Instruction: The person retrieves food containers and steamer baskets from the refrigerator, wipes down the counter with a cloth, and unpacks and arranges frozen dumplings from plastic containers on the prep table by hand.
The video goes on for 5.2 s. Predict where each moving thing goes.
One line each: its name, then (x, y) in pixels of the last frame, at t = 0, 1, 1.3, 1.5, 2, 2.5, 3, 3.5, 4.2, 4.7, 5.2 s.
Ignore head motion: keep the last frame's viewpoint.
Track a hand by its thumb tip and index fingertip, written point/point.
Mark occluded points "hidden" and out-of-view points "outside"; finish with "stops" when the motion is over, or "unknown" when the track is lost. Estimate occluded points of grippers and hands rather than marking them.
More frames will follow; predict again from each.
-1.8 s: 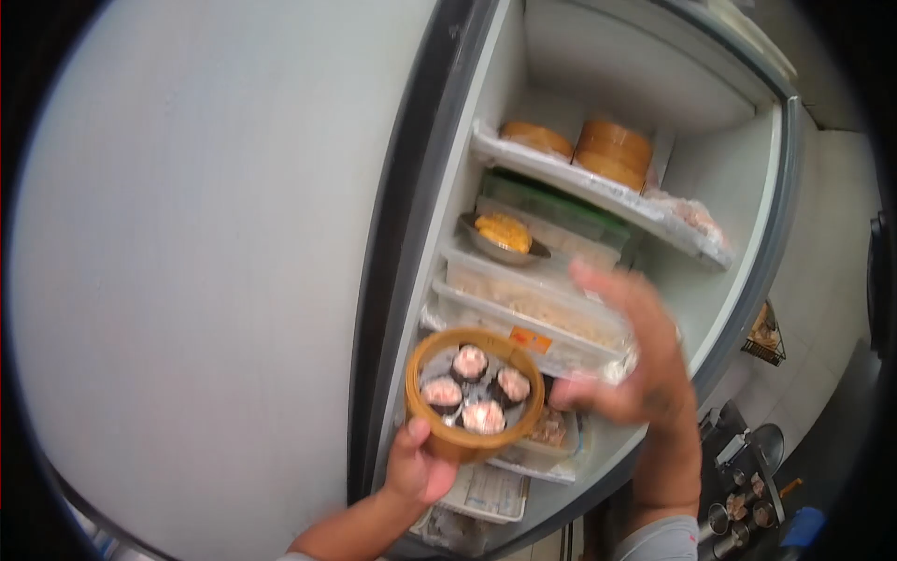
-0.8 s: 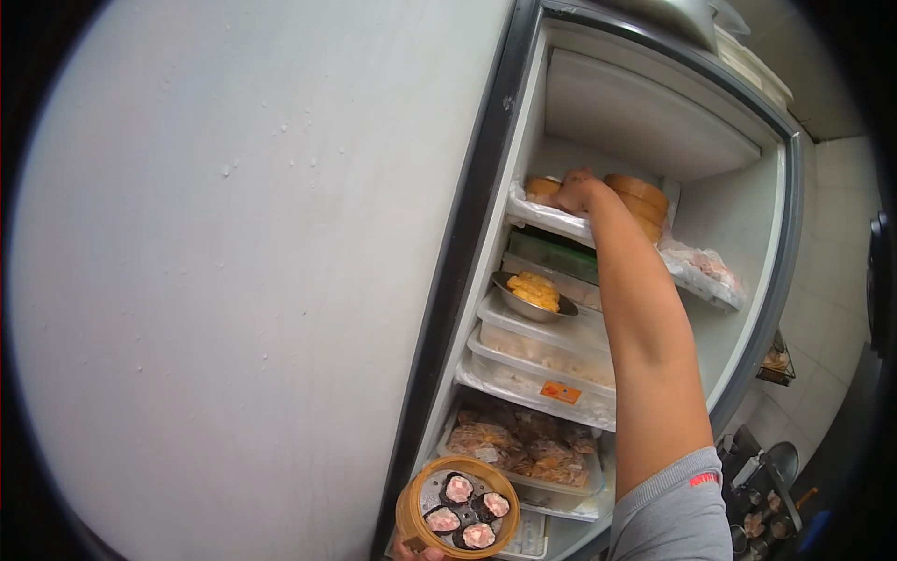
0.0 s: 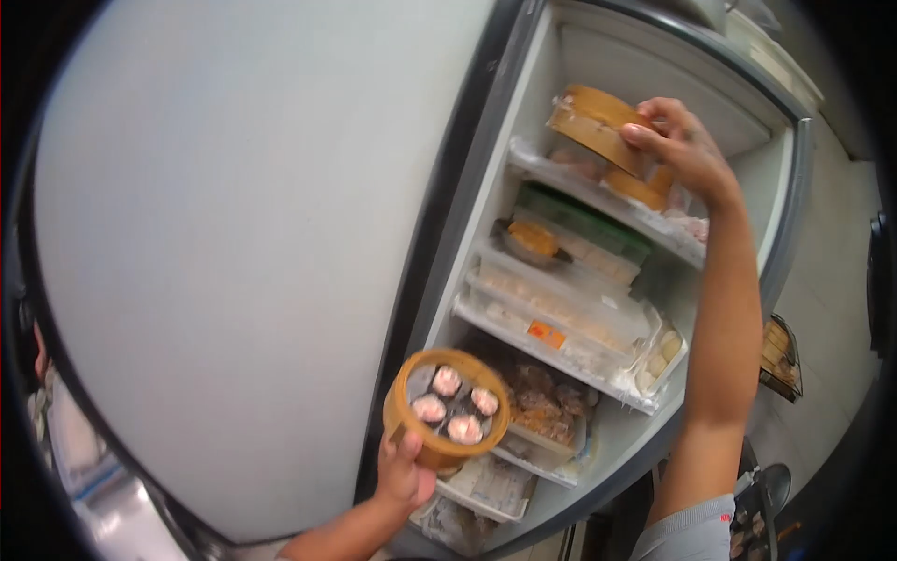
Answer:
bamboo steamer of seaweed-wrapped dumplings: (448, 408) hidden hidden hidden hidden outside (277, 532) (259, 411) (248, 349) (268, 360) hidden
bamboo steamer of pink dumplings: (603, 129) outside hidden hidden hidden (123, 553) (231, 512) (231, 425) (225, 374) (242, 382) (267, 393)
refrigerator door: (245, 266) (245, 266) (245, 266) (245, 266) (228, 320) (477, 520) (519, 429) (462, 428) stops
pale green cloth: hidden hidden hidden hidden hidden (353, 410) (353, 410) (353, 410) (353, 410) (355, 411) (311, 379)
steel bowl with orange bags of meat: hidden hidden hidden hidden hidden (312, 341) (312, 341) (312, 341) (315, 340) (301, 325) (301, 325)

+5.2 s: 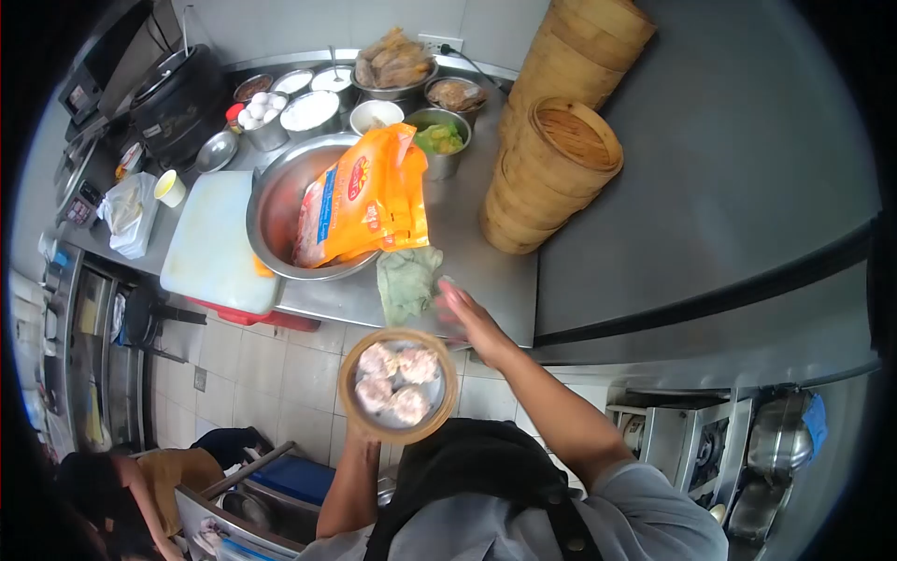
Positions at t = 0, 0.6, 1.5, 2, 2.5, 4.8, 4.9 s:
bamboo steamer of pink dumplings: (397, 384) (504, 322) (512, 287) stops
refrigerator door: (715, 334) (715, 334) (715, 334) (715, 334) (774, 259) hidden hidden
left hand: (356, 370)/(382, 353) (461, 340)/(470, 356) unknown
right hand: (449, 288)/(442, 285) (535, 343)/(540, 319) unknown

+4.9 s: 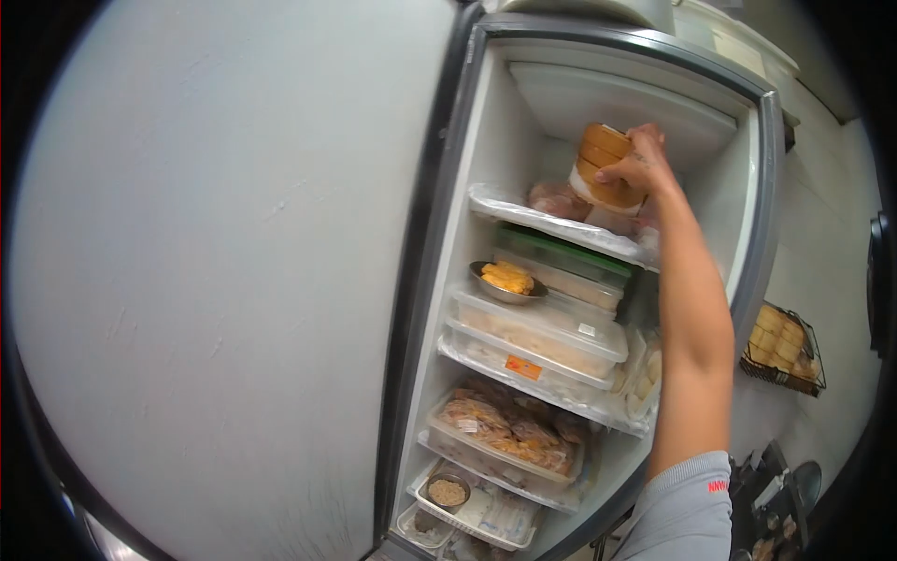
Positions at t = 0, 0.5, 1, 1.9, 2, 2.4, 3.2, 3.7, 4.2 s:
stacked bamboo steamers of buns: (610, 167) (448, 418) hidden outside outside outside (349, 414) (377, 415) (380, 417)
refrigerator door: (224, 280) (246, 283) (296, 375) (497, 459) stops
right hand: (605, 178)/(626, 141) (587, 372)/(663, 243) unknown

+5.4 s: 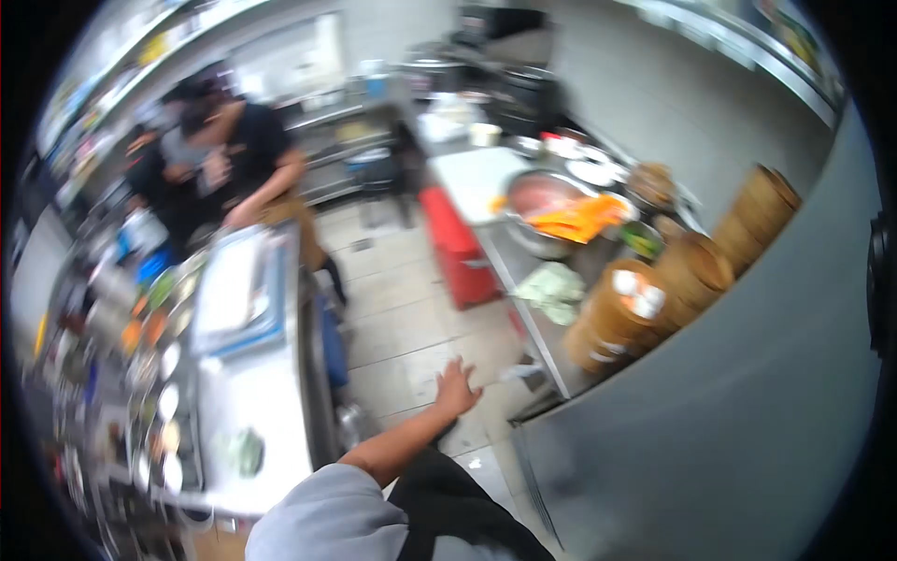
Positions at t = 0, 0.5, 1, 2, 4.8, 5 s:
refrigerator door: (715, 435) (715, 435) (715, 435) (445, 211) hidden hidden

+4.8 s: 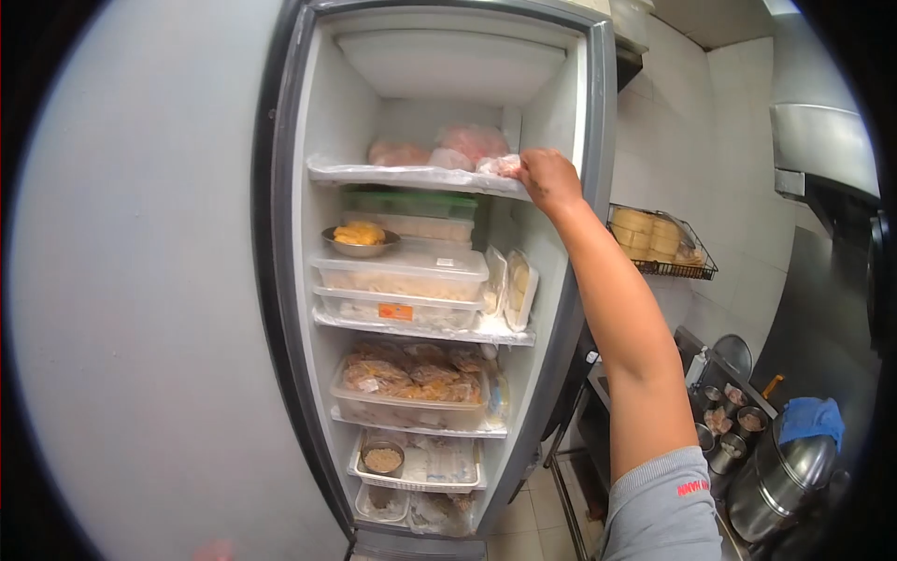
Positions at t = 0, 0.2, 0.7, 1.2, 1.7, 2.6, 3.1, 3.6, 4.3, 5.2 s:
refrigerator door: (154, 295) (154, 295) (154, 295) (154, 295) (154, 295) (154, 295) (154, 295) (171, 456) (371, 466) (361, 437)
small plastic bag of meat: (500, 167) (510, 167) (512, 167) (513, 164) (506, 147) (506, 149) hidden hidden hidden hidden
left hand: outside/(215, 559) (442, 298)/(437, 281) (499, 167)/(498, 156) (505, 162)/(503, 145) (498, 143)/(493, 136) (300, 445)/(290, 437) unknown
right hand: (519, 169)/(527, 164) (523, 168)/(531, 162) (534, 166)/(537, 168) (526, 167)/(536, 164) (515, 155)/(527, 148) (507, 150)/(520, 144) (495, 170)/(486, 164) outside outside outside

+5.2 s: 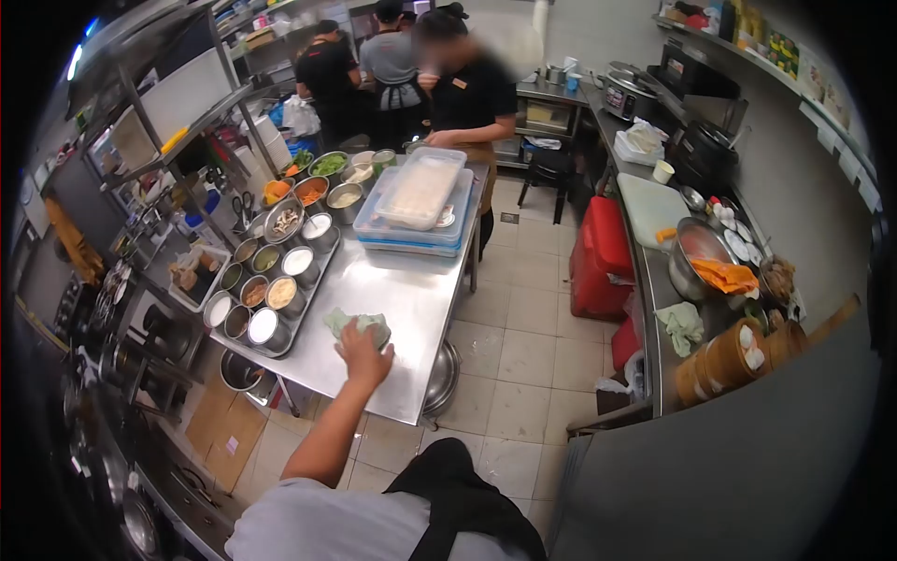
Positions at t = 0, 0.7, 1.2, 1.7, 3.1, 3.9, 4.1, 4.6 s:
clear lidded container of dumplings: (421, 188) (421, 188) (421, 188) (421, 196) (409, 234) (410, 234) (409, 233) (404, 238)
left hand: (392, 347)/(381, 324) (377, 303)/(371, 301) (375, 294)/(363, 298) (425, 241)/(417, 248) (387, 268)/(363, 274) (392, 269)/(367, 274) (391, 270)/(367, 276) (412, 399)/(400, 409)
right hand: (549, 518)/(557, 516) (594, 403)/(602, 403) (524, 226)/(529, 224) (464, 162)/(457, 170) (440, 191)/(435, 189) (440, 184)/(435, 180) (438, 184)/(432, 179) (430, 181)/(422, 167)

